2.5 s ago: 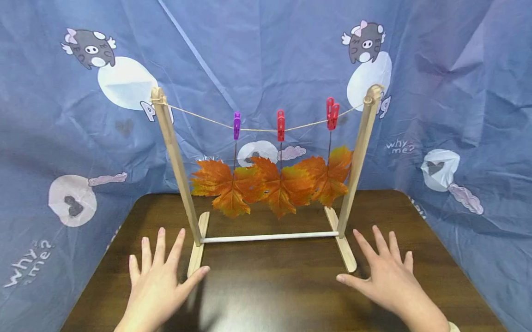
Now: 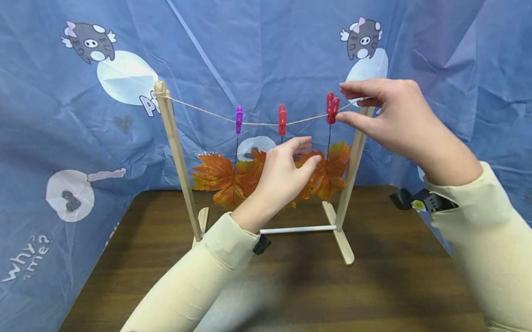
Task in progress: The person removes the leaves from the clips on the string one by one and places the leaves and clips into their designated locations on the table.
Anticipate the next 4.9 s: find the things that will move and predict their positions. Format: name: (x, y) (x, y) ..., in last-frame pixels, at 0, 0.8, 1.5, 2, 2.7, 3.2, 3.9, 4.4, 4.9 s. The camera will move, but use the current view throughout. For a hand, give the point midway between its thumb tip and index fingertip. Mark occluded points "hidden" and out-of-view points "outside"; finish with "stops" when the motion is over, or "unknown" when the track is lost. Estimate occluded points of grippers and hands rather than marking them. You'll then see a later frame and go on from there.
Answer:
orange maple leaf: (329, 172) (329, 172) (330, 171) (329, 175) (325, 187) (333, 200) (338, 228) (320, 240) (303, 261)
red clothespin: (332, 109) (332, 109) (331, 110) (332, 113) (340, 101) (352, 84) (363, 120) (360, 171) (359, 200)
left hand: (312, 150) (324, 138) (327, 139) (326, 143) (326, 151) (335, 164) (336, 186) (319, 204) (304, 226)
right hand: (333, 109) (324, 104) (322, 107) (324, 107) (336, 91) (355, 74) (367, 118) (358, 168) (352, 196)

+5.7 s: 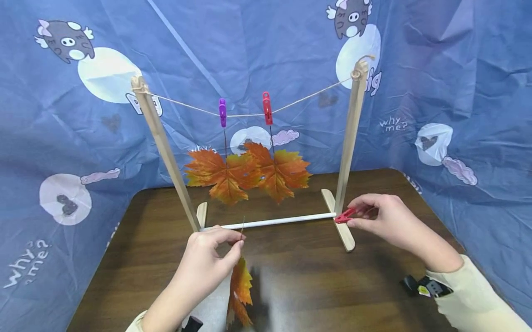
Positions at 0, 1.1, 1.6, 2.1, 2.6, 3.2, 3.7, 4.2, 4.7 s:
orange maple leaf: (241, 290) (220, 306) (225, 306) (225, 307) (228, 310) (229, 309) (217, 310) stops
red clothespin: (346, 216) (329, 237) (320, 236) (316, 238) (316, 239) stops
left hand: (242, 238) (228, 257) (233, 262) (237, 264) (239, 267) (240, 267) (243, 260) (247, 240) (248, 231)
right hand: (341, 215) (328, 234) (319, 235) (316, 236) (316, 237) (317, 240) (317, 238) (313, 225) (308, 215)

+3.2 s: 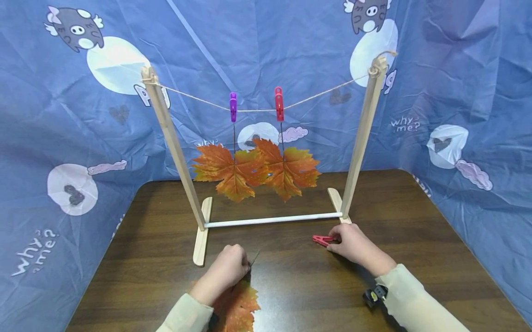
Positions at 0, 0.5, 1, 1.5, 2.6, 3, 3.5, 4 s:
orange maple leaf: (237, 308) (225, 310) stops
left hand: (244, 265) (247, 258) (252, 238) (254, 228) (257, 192) (263, 177) (270, 159) (275, 143)
right hand: (322, 240) (322, 238) (319, 225) (315, 215) (313, 178) (308, 160) (299, 136) (290, 110)

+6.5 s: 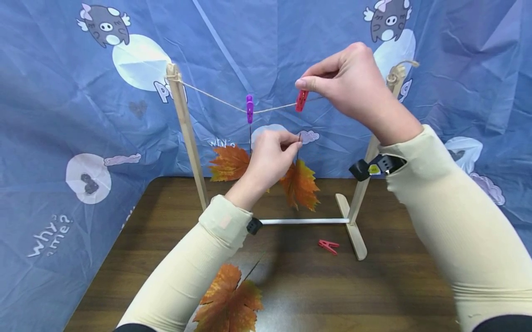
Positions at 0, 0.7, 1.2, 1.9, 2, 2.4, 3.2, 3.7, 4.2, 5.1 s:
orange maple leaf: (299, 184) (305, 194) (311, 209) (308, 225) (308, 227) (306, 237) (280, 247) (259, 256) (241, 274) (226, 288)
red clothespin: (302, 98) (309, 85) (315, 95) (324, 124) (324, 129) (327, 150) (326, 180) (324, 196) (326, 212) (321, 232)
left hand: (298, 144) (305, 154) (310, 166) (306, 183) (307, 186) (306, 195) (281, 206) (264, 213) (252, 222) (239, 236)
right hand: (295, 87) (304, 73) (311, 85) (318, 124) (320, 129) (324, 152) (325, 181) (324, 195) (323, 209) (318, 230)

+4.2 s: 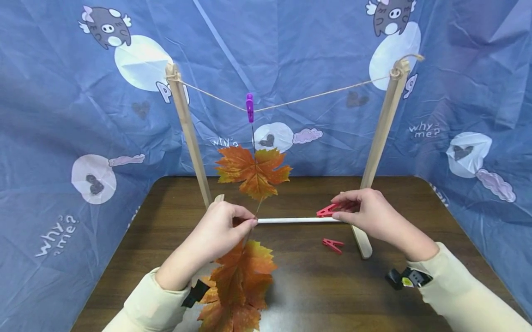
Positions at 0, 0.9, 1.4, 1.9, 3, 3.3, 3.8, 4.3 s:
orange maple leaf: (244, 273) (230, 287) (231, 292) (232, 294) (234, 299) (235, 298) (229, 296) (229, 296)
red clothespin: (329, 210) (325, 231) (327, 246) (330, 251) (330, 257) stops
left hand: (255, 221) (242, 235) (241, 245) (240, 250) (244, 253) (244, 252) (242, 244) (243, 227)
right hand: (327, 208) (322, 229) (325, 246) (329, 252) (331, 258) (331, 258) (328, 253) (320, 234)

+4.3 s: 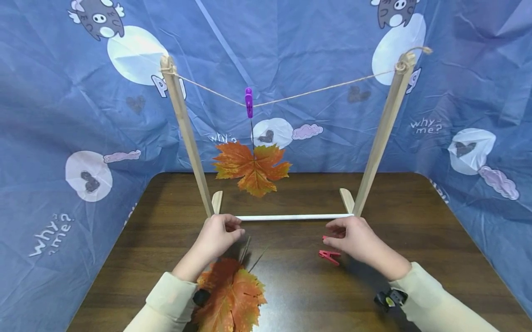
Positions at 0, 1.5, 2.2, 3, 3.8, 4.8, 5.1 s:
orange maple leaf: (254, 167) (254, 167) (254, 167) (254, 167) (254, 167) (254, 176) (255, 180)
left hand: (242, 225) (231, 191) (232, 171) (233, 143) (254, 133) (253, 136) (254, 140)
right hand: (319, 231) (303, 183) (283, 156) (260, 103) (241, 98) (242, 104) (243, 94)

